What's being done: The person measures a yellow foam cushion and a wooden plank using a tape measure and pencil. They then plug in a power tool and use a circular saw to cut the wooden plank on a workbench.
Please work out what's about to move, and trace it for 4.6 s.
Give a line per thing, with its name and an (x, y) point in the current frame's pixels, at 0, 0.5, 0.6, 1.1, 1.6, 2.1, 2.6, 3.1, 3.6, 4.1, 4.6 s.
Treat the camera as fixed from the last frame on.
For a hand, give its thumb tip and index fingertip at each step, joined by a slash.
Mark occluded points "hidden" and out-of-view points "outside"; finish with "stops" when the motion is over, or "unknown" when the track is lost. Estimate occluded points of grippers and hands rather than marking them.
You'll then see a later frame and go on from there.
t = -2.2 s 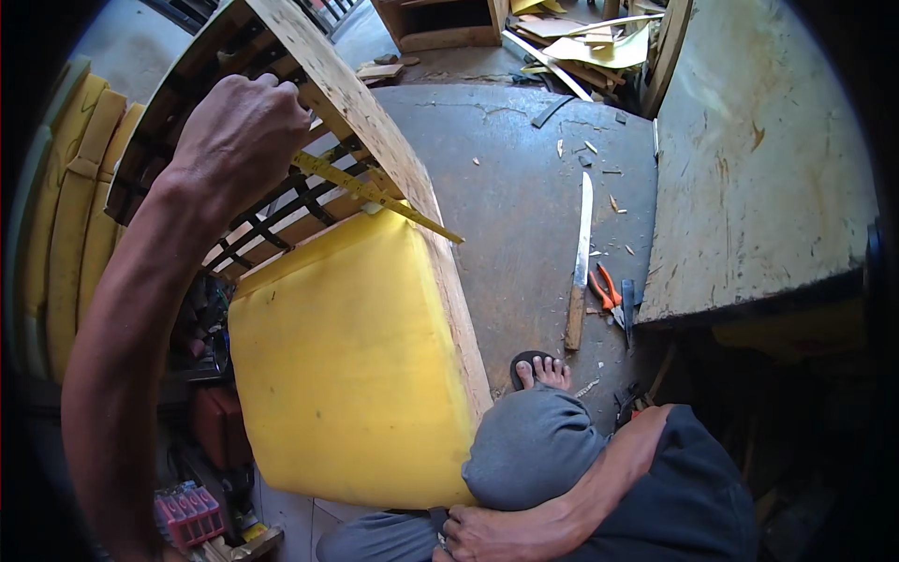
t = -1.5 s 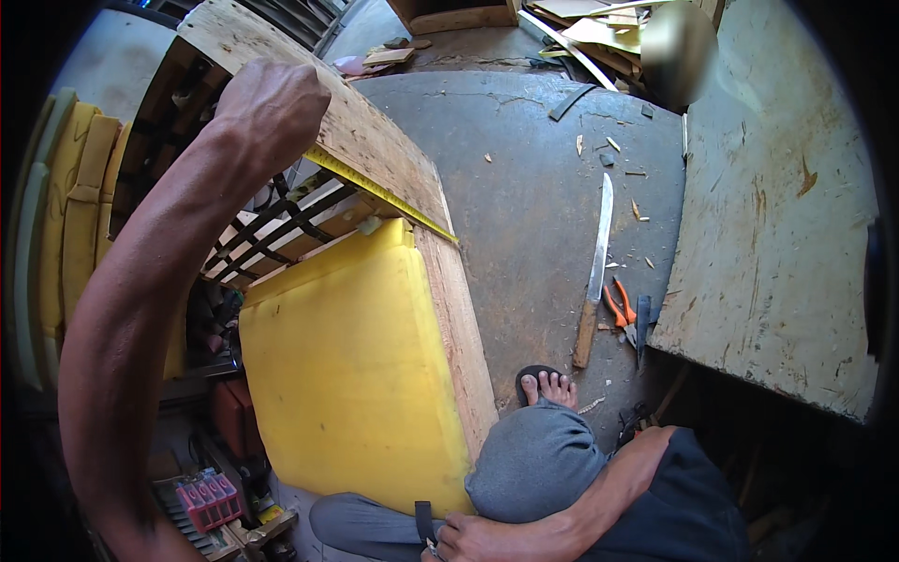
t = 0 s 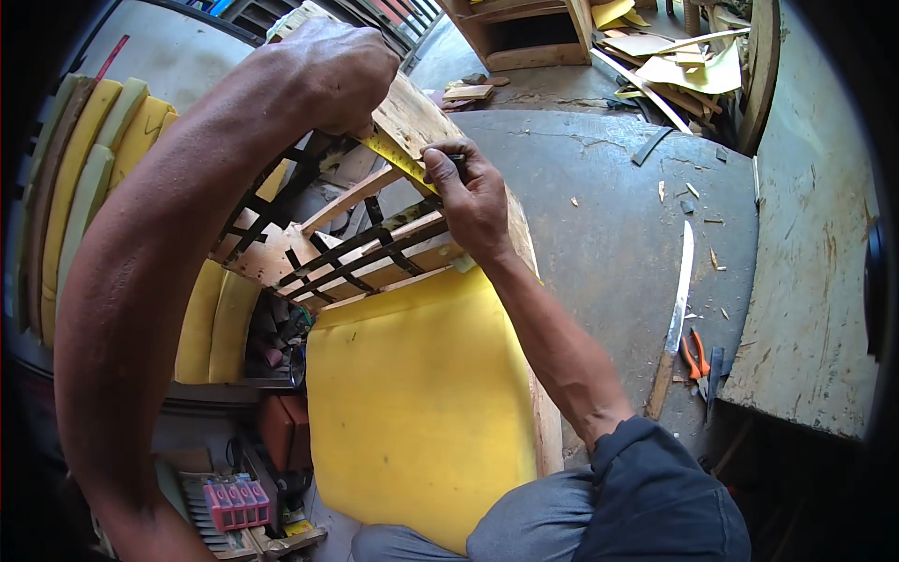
teal tape measure with yellow blade: (368, 136) (370, 137) (370, 138) (374, 139) (374, 139) (360, 153) (364, 373) (403, 386) stops
short dark pencil: (452, 157) (452, 154) (450, 153) (451, 150) (448, 149) (440, 161) (421, 177) (430, 175) (425, 181) (426, 187) (430, 187)
left hand: (359, 121)/(345, 98) (356, 128)/(340, 99) (356, 131)/(340, 102) (357, 129)/(345, 96) (355, 124)/(346, 93) (342, 137)/(326, 117) (367, 372)/(356, 377) (409, 379)/(402, 386) stops
right hand: (430, 155)/(427, 156) (428, 151)/(425, 152) (428, 150)/(423, 153) (429, 149)/(423, 150) (426, 148)/(420, 152) (418, 159)/(412, 160) (409, 177)/(415, 166) (422, 165)/(429, 157) (418, 170)/(424, 161) (406, 176)/(412, 167) (414, 173)/(420, 167)

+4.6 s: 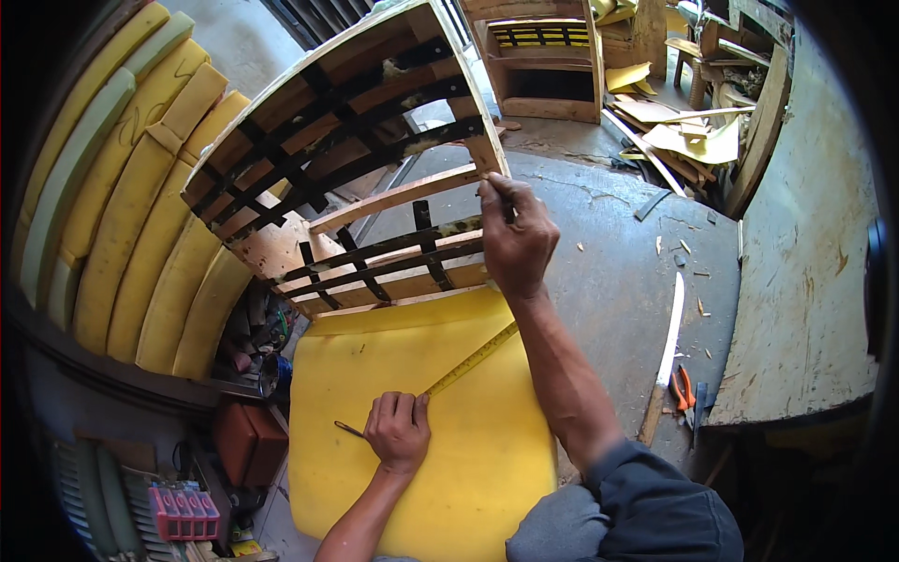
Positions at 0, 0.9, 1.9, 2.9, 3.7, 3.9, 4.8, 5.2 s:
teal tape measure with yellow blade: (416, 403) (415, 402) (416, 400) (417, 400) (470, 318) (485, 309) (582, 143) (593, 215)
left hand: (420, 397)/(412, 406) (420, 396)/(413, 405) (421, 397)/(412, 404) (420, 396)/(412, 404) (464, 321)/(481, 328) (396, 278)/(418, 298) (358, 223)/(373, 221) (361, 256)/(380, 252)
right hand: (491, 184)/(497, 180) (489, 181)/(495, 175) (489, 183)/(495, 179) (492, 183)/(498, 179) (462, 343)/(459, 309) (488, 319)/(485, 296) (609, 133)/(616, 127) (630, 192)/(638, 192)

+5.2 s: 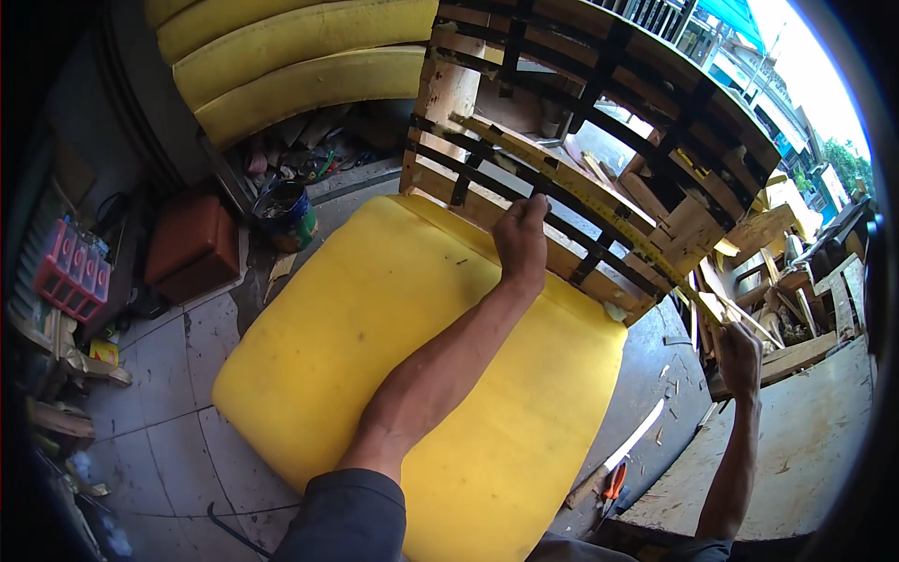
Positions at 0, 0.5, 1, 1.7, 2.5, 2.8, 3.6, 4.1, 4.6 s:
teal tape measure with yellow blade: (719, 327) (692, 358) (678, 348) (680, 334) (681, 333) (617, 413) (429, 247) stops
left hand: (539, 191)/(551, 203) (456, 188)/(472, 188) (458, 178)/(464, 189) (446, 174)/(450, 188) (444, 175)/(449, 189) (409, 173)/(417, 174) (408, 179)/(417, 186) stops
right hand: (725, 331)/(726, 334) (689, 358)/(693, 360) (678, 347)/(681, 352) (672, 330)/(674, 339) (673, 331)/(674, 340) (611, 375)/(607, 377) (545, 263)/(551, 261) stops

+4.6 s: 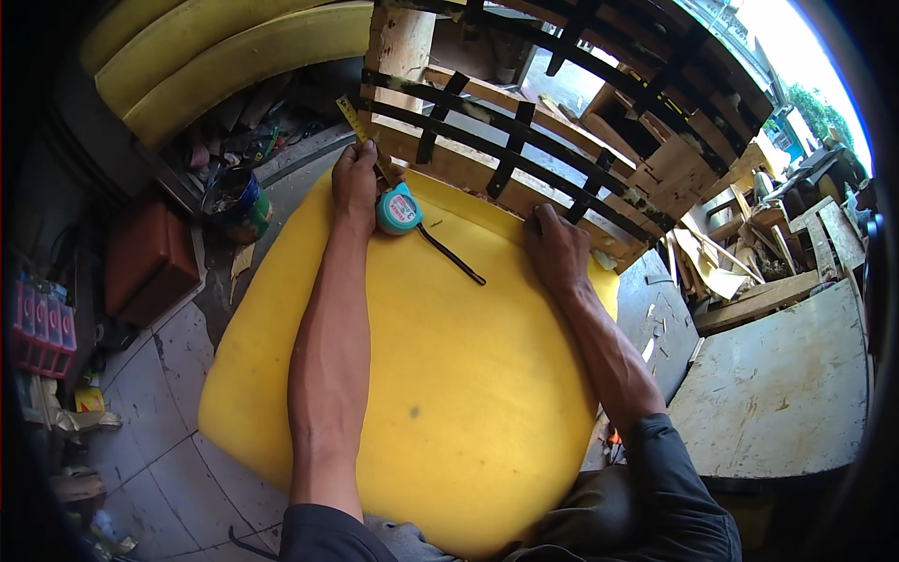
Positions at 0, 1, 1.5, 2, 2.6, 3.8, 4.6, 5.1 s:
teal tape measure with yellow blade: (399, 211) (219, 494) (331, 422) (438, 345) (397, 443) hidden hidden hidden
wooden chair frame with yellow foam seat: (449, 271) (452, 280) (455, 280) (553, 186) (498, 187) stops
small table saw with green blade slot: hidden hidden hidden hidden (63, 338) (74, 326) (114, 389) (119, 415)
left hand: (372, 140)/(380, 147) (166, 448)/(183, 445) (314, 438)/(335, 424) (419, 291)/(432, 296) (340, 410)/(360, 394) (111, 344)/(116, 339) (161, 420)/(169, 411) (177, 447)/(198, 445)
right hand: (530, 218)/(536, 217) (591, 384)/(589, 366) (591, 372)/(592, 361) (611, 368)/(611, 358) (383, 421)/(402, 417) (493, 410)/(516, 404) (429, 400)/(441, 384) (407, 338)/(420, 345)

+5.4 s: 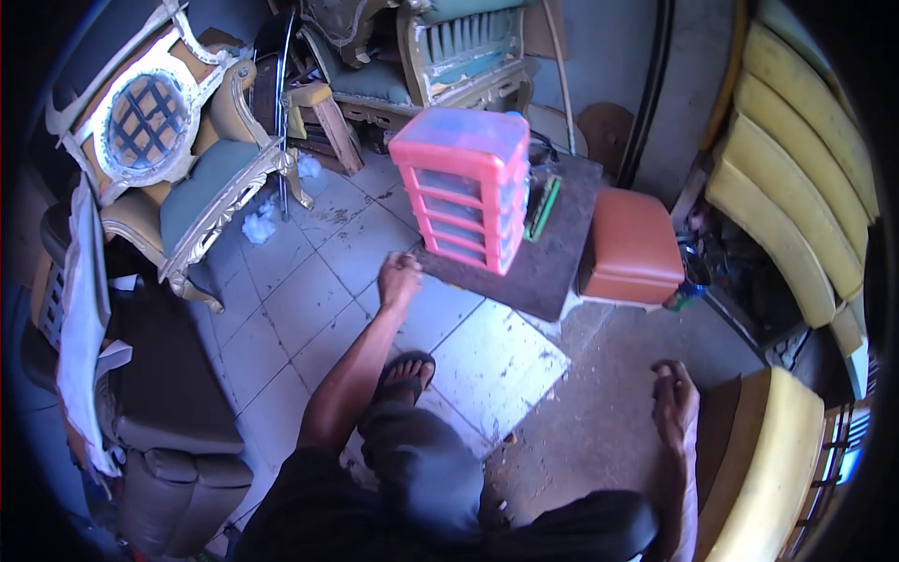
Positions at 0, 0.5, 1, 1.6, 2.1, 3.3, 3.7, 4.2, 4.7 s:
pink plastic drawer box: (464, 190) (501, 184) (337, 217) (347, 235) (373, 203) stops
clear plastic bottle with blue cap: hidden hidden (532, 173) (532, 173) (532, 173) (329, 254) (336, 203) stops
metal bench vise: hidden hidden (486, 172) (486, 172) (486, 172) (486, 172) (486, 172) (500, 189) (485, 162)
left hand: (416, 254)/(418, 256) (432, 191)/(457, 197) (293, 259)/(310, 251) (329, 266)/(336, 260) (383, 239)/(382, 237) (340, 253)/(319, 251) (431, 239)/(422, 217) (526, 195)/(528, 168) (503, 155)/(498, 137)
right hand: (665, 370)/(657, 374) (553, 228)/(544, 231) (388, 238)/(396, 232) (378, 251)/(383, 245) (451, 294)/(450, 285) (497, 305)/(492, 280) (484, 308)/(483, 291) (492, 314)/(492, 297) (526, 325)/(529, 307)

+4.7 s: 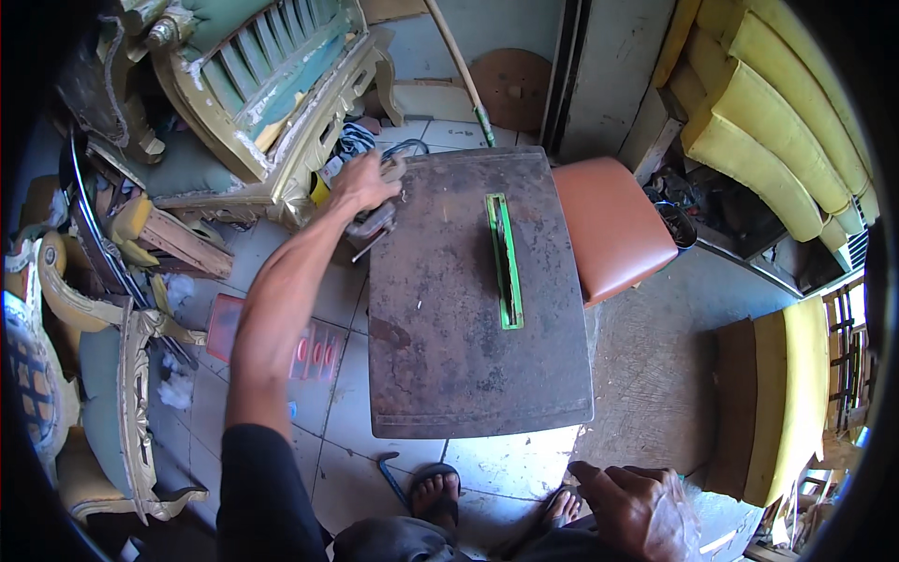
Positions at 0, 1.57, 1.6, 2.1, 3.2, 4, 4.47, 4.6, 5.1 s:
metal bench vise: (374, 214) (304, 315) (304, 315) (304, 315) hidden hidden hidden hidden hidden
black power cord with plug: (405, 150) (225, 135) (155, 145) (222, 489) (574, 488) outside outside outside outside
cream power strip: hidden hidden hidden hidden hidden outside outside outside (650, 541)
left hand: (392, 189)/(374, 163) (242, 163)/(246, 208) (174, 159)/(191, 214) (232, 494)/(227, 474) (543, 490)/(546, 461) (582, 532)/(579, 530) (577, 512)/(578, 505) stops
right hand: (584, 501)/(575, 476) (562, 525)/(557, 502) (563, 526)/(557, 503) (559, 507)/(539, 490) (571, 493)/(560, 456) outside outside outside (627, 544)/(643, 544)

